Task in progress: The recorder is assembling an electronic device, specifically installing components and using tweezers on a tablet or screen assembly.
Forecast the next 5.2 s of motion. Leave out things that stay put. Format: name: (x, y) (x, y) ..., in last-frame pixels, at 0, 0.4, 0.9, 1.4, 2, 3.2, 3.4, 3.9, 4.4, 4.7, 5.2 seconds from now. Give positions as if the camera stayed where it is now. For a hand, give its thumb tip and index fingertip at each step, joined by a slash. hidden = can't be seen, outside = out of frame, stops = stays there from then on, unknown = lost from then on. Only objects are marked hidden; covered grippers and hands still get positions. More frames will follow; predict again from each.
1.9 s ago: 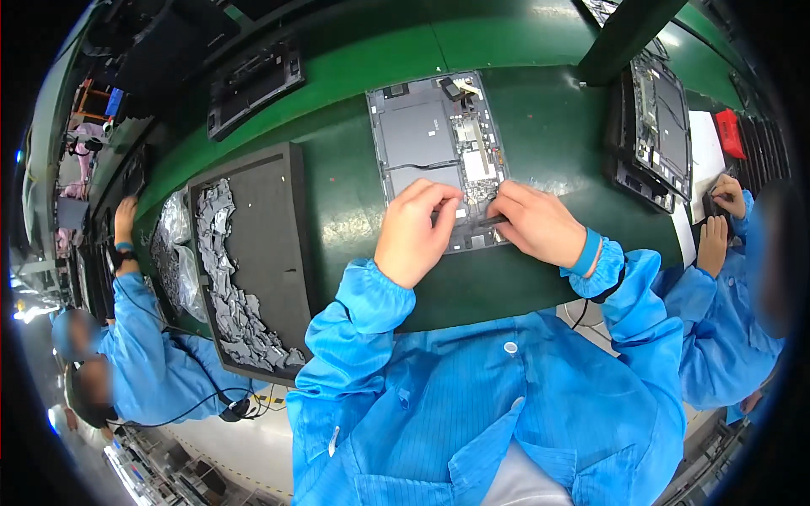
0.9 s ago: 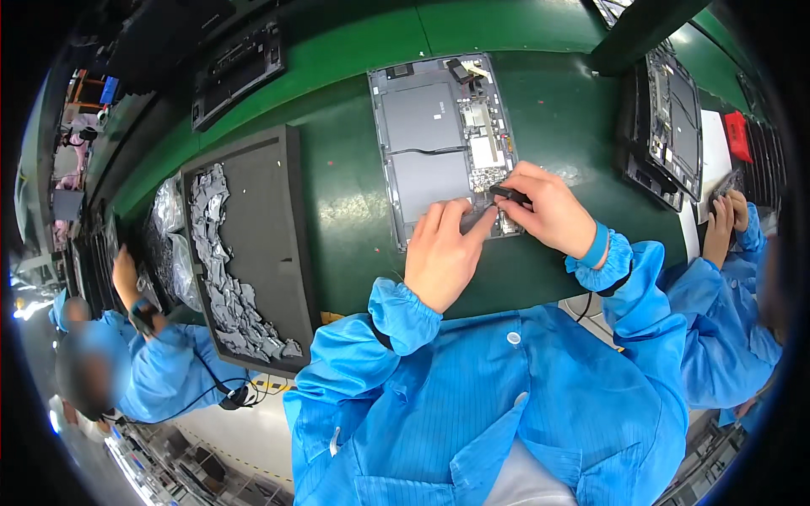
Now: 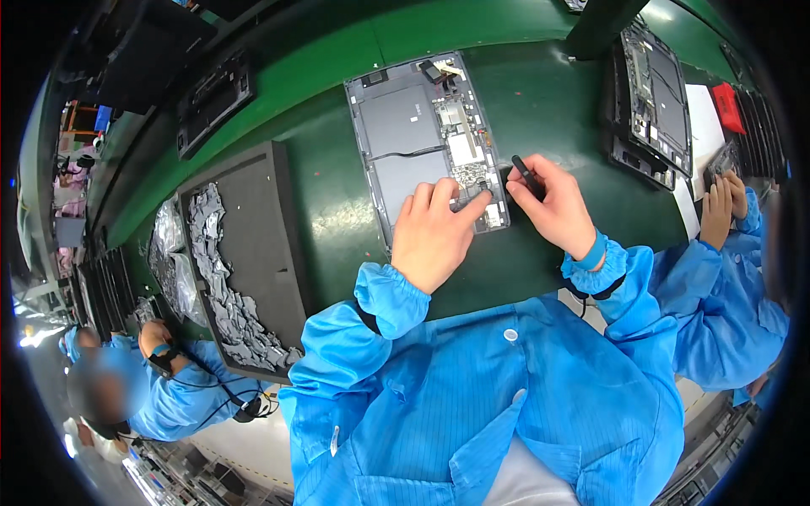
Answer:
black tweezers: (528, 177) (516, 177) (497, 188) (493, 188) (496, 186) (507, 172) (511, 176) (499, 168) (505, 94) (483, 85) (483, 87)
small gray speaker module: hidden hidden hidden hidden hidden hidden hidden (201, 212) (199, 244) (169, 264) (132, 279)
left hand: (458, 223)/(483, 198) (467, 229)/(482, 200) (471, 232)/(470, 209) unknown
right hand: (513, 186)/(517, 175) (517, 180)/(514, 169) (509, 199)/(502, 192) (511, 201)/(500, 193) (508, 195)/(501, 188) (509, 179)/(503, 170) (514, 179)/(508, 170) (503, 174)/(494, 164) (497, 94)/(498, 80) (472, 94)/(474, 83) (467, 99)/(473, 84)

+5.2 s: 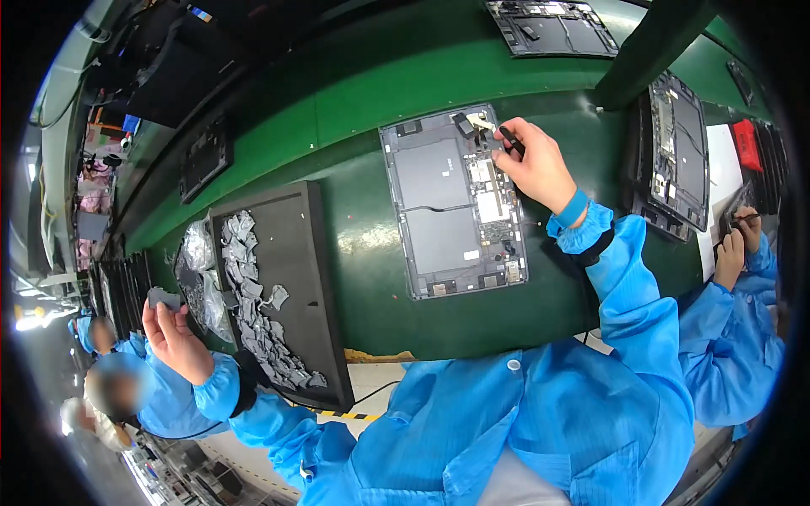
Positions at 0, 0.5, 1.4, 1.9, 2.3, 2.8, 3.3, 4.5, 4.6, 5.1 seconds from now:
black tweezers: (511, 139) (539, 142) (545, 152) (538, 153) (538, 152) (542, 148) stops
small gray speaker module: (163, 300) (191, 269) (476, 125) stops
left hand: (158, 306)/(151, 295) (183, 277)/(174, 262) (476, 131)/(472, 109) (474, 131)/(472, 111) (474, 132)/(470, 112) (494, 170)/(493, 156) (491, 170)/(489, 159) (485, 171)/(487, 157) (486, 171)/(488, 157) (485, 170)/(498, 156)
right hand: (496, 151)/(502, 135) (518, 144)/(519, 142) (533, 152)/(529, 147) (524, 155)/(524, 149) (526, 154)/(527, 147) stops

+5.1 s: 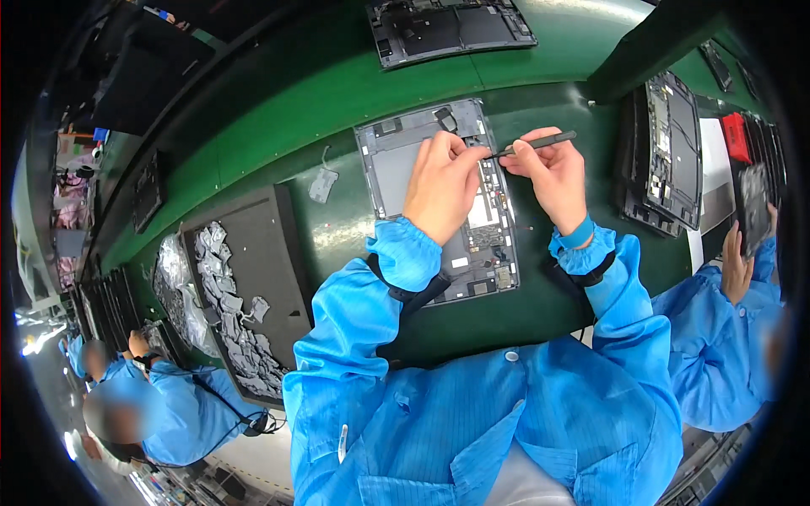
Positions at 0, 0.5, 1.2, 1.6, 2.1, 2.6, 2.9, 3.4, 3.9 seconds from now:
open gray tablet chassis: (442, 204) (442, 204) (442, 204) (442, 204) (435, 200) (212, 121) (197, 142) (183, 171) (183, 171)
open gray tablet chassis: (449, 28) (449, 28) (449, 28) (449, 28) (449, 28) (449, 28) (449, 28) (384, 22) (433, 58)
black tweezers: (534, 144) (532, 144) (511, 164) (496, 157) (523, 171) (530, 188) (517, 203) (516, 198) (593, 192)
left hand: (471, 169)/(486, 153) (472, 169)/(485, 153) (472, 167)/(485, 150) (473, 166)/(487, 150) (387, 196)/(370, 187) (225, 153)/(208, 147) (199, 123)/(197, 137) (312, 56)/(298, 65) (316, 34)/(320, 29)
right hand: (517, 144)/(520, 137) (513, 145)/(517, 140) (518, 169)/(516, 160) (507, 164)/(503, 155) (494, 185)/(500, 169) (510, 193)/(505, 192) (504, 208)/(497, 202) (502, 205)/(495, 199) (569, 185)/(563, 174)

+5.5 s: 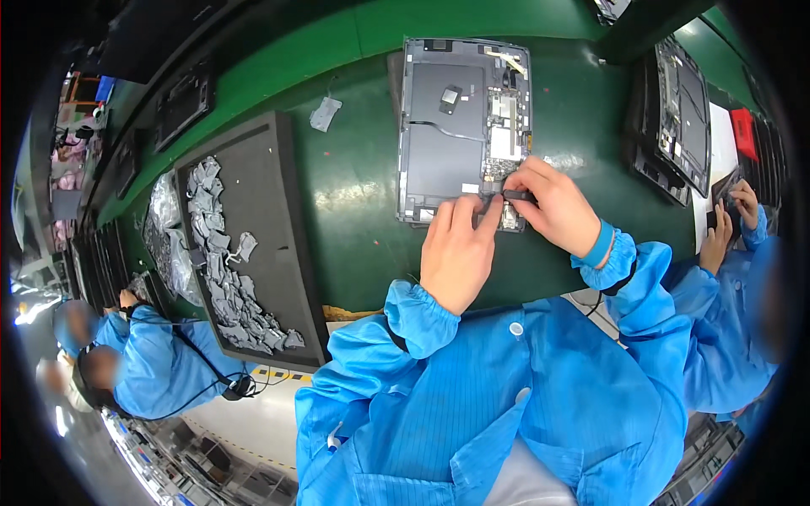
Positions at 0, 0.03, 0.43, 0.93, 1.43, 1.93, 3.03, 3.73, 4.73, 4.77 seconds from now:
black tweezers: (515, 195) (515, 195) (515, 192) (511, 198) (513, 206) (512, 210) (521, 204) (542, 173) (536, 152) (537, 151)
left hand: (486, 231)/(497, 203) (486, 231)/(497, 202) (493, 241)/(498, 200) (497, 248)/(496, 205) (487, 243)/(495, 208) (484, 242)/(493, 212) (478, 235)/(496, 200) (477, 228)/(498, 194) (499, 214)/(503, 177) (499, 213)/(503, 177)
right hand: (517, 205)/(514, 189) (517, 204)/(514, 188) (516, 201)/(512, 187) (514, 205)/(511, 191) (515, 208)/(513, 193) (514, 209)/(514, 195) (521, 209)/(512, 192) (530, 172)/(531, 152) (523, 150)/(525, 133) (525, 151)/(528, 134)

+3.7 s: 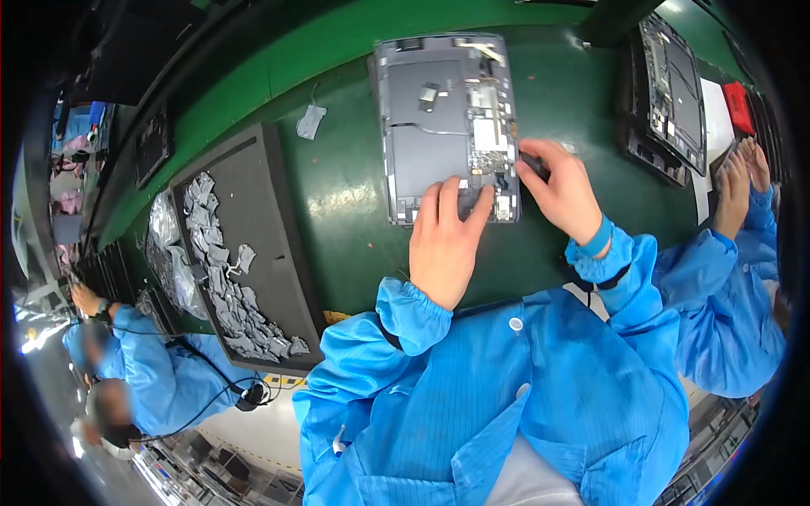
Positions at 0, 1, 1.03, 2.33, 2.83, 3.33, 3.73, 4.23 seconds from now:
black tweezers: (533, 163) (525, 143) (526, 142) (540, 130) (539, 119) (506, 68) (496, 70) (539, 62)
small gray speaker module: (310, 121) (310, 121) (310, 121) (310, 121) (313, 116) (332, 95) (410, 51) (451, 55)
left hand: (470, 224)/(489, 188) (492, 209)/(493, 171) (492, 208)/(493, 171) (378, 147)/(363, 125) (318, 123)/(301, 107) (331, 104)/(326, 87) (408, 58)/(401, 34) (449, 58)/(457, 38)
right hand: (520, 164)/(519, 144) (511, 142)/(513, 125) (513, 142)/(516, 125) (523, 137)/(513, 114) (527, 128)/(526, 110) (496, 76)/(496, 68) (488, 84)/(490, 73) (527, 55)/(520, 70)

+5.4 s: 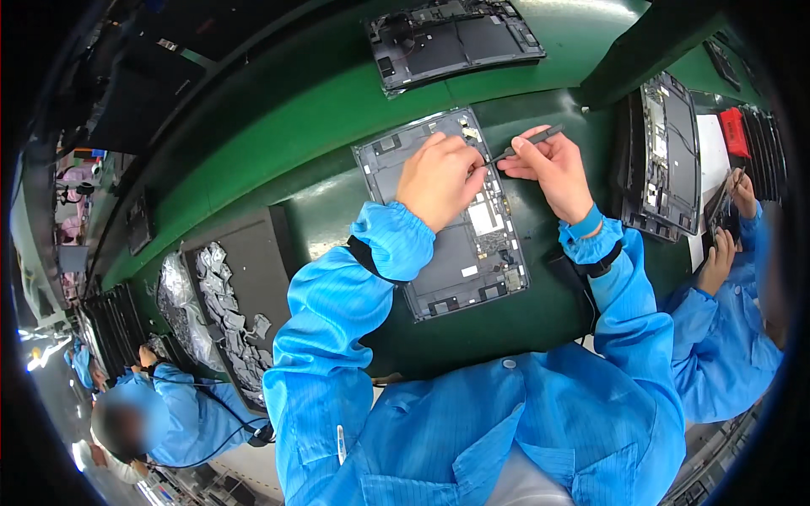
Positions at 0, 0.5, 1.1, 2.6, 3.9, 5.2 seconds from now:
open gray tablet chassis: (443, 216) (443, 216) (443, 216) (443, 216) (443, 216) (244, 122)
black tweezers: (526, 143) (530, 144) (531, 147) (531, 147) (498, 164) (498, 185)
left hand: (480, 174)/(475, 165) (469, 174)/(467, 159) (468, 175)/(467, 158) (467, 181)/(486, 161) (470, 177)/(484, 159) (197, 157)/(206, 150)
right hand: (516, 140)/(517, 138) (515, 143)/(520, 138) (515, 147)/(520, 142) (512, 148)/(519, 144) (515, 174)/(507, 162) (494, 193)/(492, 176)

